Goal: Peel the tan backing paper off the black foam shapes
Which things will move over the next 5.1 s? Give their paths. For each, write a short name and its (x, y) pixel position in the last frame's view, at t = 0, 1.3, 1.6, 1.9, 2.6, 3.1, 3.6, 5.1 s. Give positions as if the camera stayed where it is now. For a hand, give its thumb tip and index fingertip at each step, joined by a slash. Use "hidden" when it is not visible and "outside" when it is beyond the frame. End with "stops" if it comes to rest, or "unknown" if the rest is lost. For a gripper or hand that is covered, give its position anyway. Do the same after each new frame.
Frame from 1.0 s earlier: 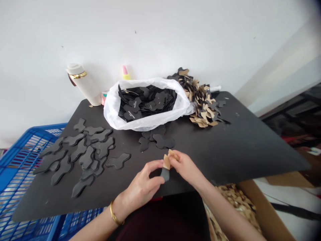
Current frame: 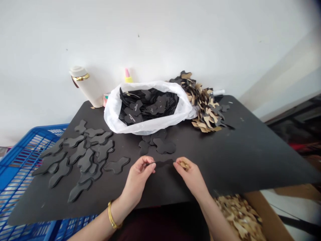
bunch of tan backing papers: (185, 165) (174, 153) (169, 169) (168, 167) (181, 160) (217, 131) (193, 166) (176, 167)
black adhesive foam shape: (165, 164) (163, 152) (156, 175) (156, 174) hidden hidden (126, 167) (126, 167)
black adhesive foam shape: hidden hidden hidden hidden hidden (204, 127) (182, 160) (161, 167)
flat black base cutout: (165, 146) (163, 153) (156, 176) (155, 175) hidden hidden hidden hidden
left hand: (155, 163)/(152, 164) (153, 147)/(154, 148) (145, 174)/(145, 177) (145, 175)/(144, 176) (162, 191)/(170, 174) (143, 182)/(153, 171) (172, 171)/(179, 164) (160, 166)/(159, 167)
right hand: (174, 163)/(177, 167) (173, 156)/(173, 158) (170, 172)/(171, 174) (168, 170)/(170, 173) (177, 160)/(178, 164) (213, 130)/(212, 130) (183, 159)/(185, 167) (166, 166)/(164, 169)

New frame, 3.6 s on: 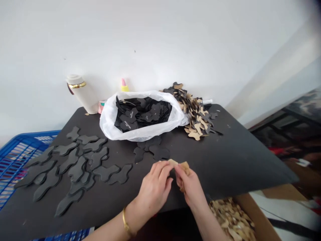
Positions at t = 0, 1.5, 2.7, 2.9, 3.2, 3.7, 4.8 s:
bunch of tan backing papers: (186, 171) (169, 172) (165, 174) (169, 164) (172, 167) (175, 181) (171, 154)
black adhesive foam shape: (176, 165) (156, 173) (157, 179) (160, 183) (155, 182) (152, 175) (160, 154)
left hand: (166, 177)/(172, 169) (155, 172)/(154, 173) (153, 183)/(157, 179) (152, 188)/(156, 192) (146, 195)/(148, 198) (139, 169)/(139, 171) (151, 149)/(151, 150)
right hand: (176, 165)/(178, 172) (161, 172)/(158, 175) (157, 176)/(160, 182) (162, 166)/(164, 171) (171, 159)/(169, 162) (166, 180)/(165, 176) (169, 155)/(170, 158)

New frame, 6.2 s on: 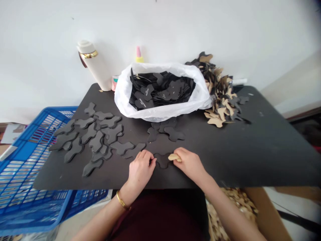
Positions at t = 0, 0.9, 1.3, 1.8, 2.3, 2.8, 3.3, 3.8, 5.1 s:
bunch of tan backing papers: (174, 157) (173, 155) (180, 150) (162, 139) (155, 145) (222, 123) (211, 132) (191, 144) (190, 153)
black adhesive foam shape: (163, 160) (163, 160) (163, 160) hidden hidden hidden (131, 149) stops
black adhesive foam shape: hidden hidden hidden hidden hidden (216, 119) (202, 131) (185, 153) (175, 151)
flat black base cutout: (152, 134) (152, 134) (152, 134) (152, 134) (154, 137) (171, 149) stops
left hand: (153, 158)/(152, 160) (152, 158)/(151, 160) (153, 157)/(147, 157) (170, 180)/(179, 165) (140, 175)/(155, 166) (138, 161)/(150, 154) (164, 153)/(172, 147) (179, 152)/(184, 153) (171, 152)/(173, 154)
right hand: (177, 159)/(176, 160) (174, 157)/(177, 159) (175, 155)/(183, 151) (161, 139)/(164, 139) (161, 145)/(159, 144) (217, 125)/(217, 120) (205, 131)/(207, 133) (185, 142)/(186, 148) (182, 153)/(177, 154)

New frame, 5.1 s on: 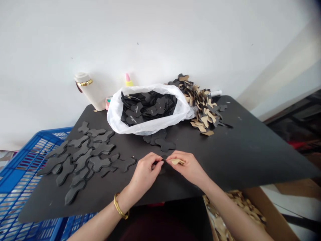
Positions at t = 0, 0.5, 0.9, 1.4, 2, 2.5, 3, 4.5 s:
bunch of tan backing papers: (177, 161) (176, 161) (176, 163) (172, 163) (182, 159) (179, 167) (173, 155) (220, 133)
black adhesive foam shape: (165, 161) (165, 164) (165, 166) (167, 168) (161, 170) (157, 168) (159, 159) hidden
left hand: (161, 162)/(163, 164) (161, 165)/(164, 163) (161, 168)/(162, 162) (161, 173)/(169, 172) (149, 178)/(149, 179) (146, 168)/(145, 169) (150, 159)/(151, 159) (166, 177)/(174, 164)
right hand: (171, 162)/(166, 164) (167, 164)/(170, 167) (166, 166)/(170, 170) (165, 169)/(169, 170) (181, 149)/(183, 153) (169, 168)/(170, 168) (169, 156)/(171, 159) (213, 134)/(217, 132)

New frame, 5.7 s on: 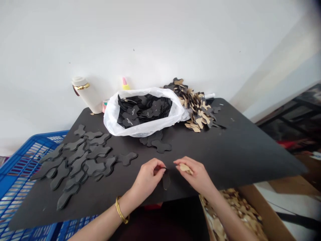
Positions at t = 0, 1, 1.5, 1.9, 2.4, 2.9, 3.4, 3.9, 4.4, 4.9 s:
bunch of tan backing papers: (185, 168) (175, 158) (190, 157) (179, 173) (174, 147) (171, 145) (167, 164) (163, 169) stops
black adhesive foam shape: (166, 178) (169, 173) (154, 170) (160, 163) (163, 145) (162, 144) (155, 165) (148, 173) (149, 174) hidden
flat black base cutout: (161, 146) (161, 146) (161, 146) (161, 146) (162, 150) (161, 149) (155, 170) (153, 176) (153, 177) hidden
left hand: (163, 170)/(165, 170) (161, 179)/(165, 182) (147, 168)/(147, 171) (152, 162)/(151, 163) (154, 143)/(154, 144) (154, 143)/(154, 144) (146, 163)/(145, 166) (142, 171)/(142, 173) (143, 172)/(140, 173) (158, 195)/(162, 172)
right hand: (179, 169)/(174, 165) (169, 162)/(170, 165) (185, 153)/(183, 155) (168, 170)/(171, 173) (171, 148)/(174, 152) (170, 147)/(173, 150) (166, 165)/(170, 169) (163, 172)/(168, 174) (162, 172)/(167, 173) (165, 171)/(169, 171)

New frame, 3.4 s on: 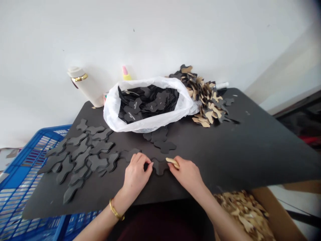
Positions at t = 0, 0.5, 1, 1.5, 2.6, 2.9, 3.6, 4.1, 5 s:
bunch of tan backing papers: (173, 162) (168, 167) (168, 167) (170, 168) (216, 149) (195, 165) (187, 167) (195, 163) (185, 156)
black adhesive foam shape: (160, 167) (153, 174) (153, 175) hidden (131, 165) stops
black adhesive foam shape: hidden hidden hidden hidden (198, 143) (184, 164) (177, 168) (175, 171) (166, 152)
flat black base cutout: (160, 168) (156, 174) (157, 174) hidden hidden hidden hidden hidden hidden
left hand: (150, 161)/(150, 164) (146, 169)/(146, 171) (147, 169)/(144, 170) (163, 194)/(168, 171) (156, 170)/(169, 161) (180, 165)/(188, 151) (172, 170)/(180, 169) (162, 179)/(163, 183) (157, 150)/(156, 152)
right hand: (172, 163)/(176, 167) (168, 170)/(173, 172) (167, 170)/(173, 171) (170, 169)/(175, 168) (209, 147)/(207, 151) (189, 168)/(189, 170) (178, 167)/(181, 171) (194, 152)/(197, 158) (177, 151)/(178, 154)

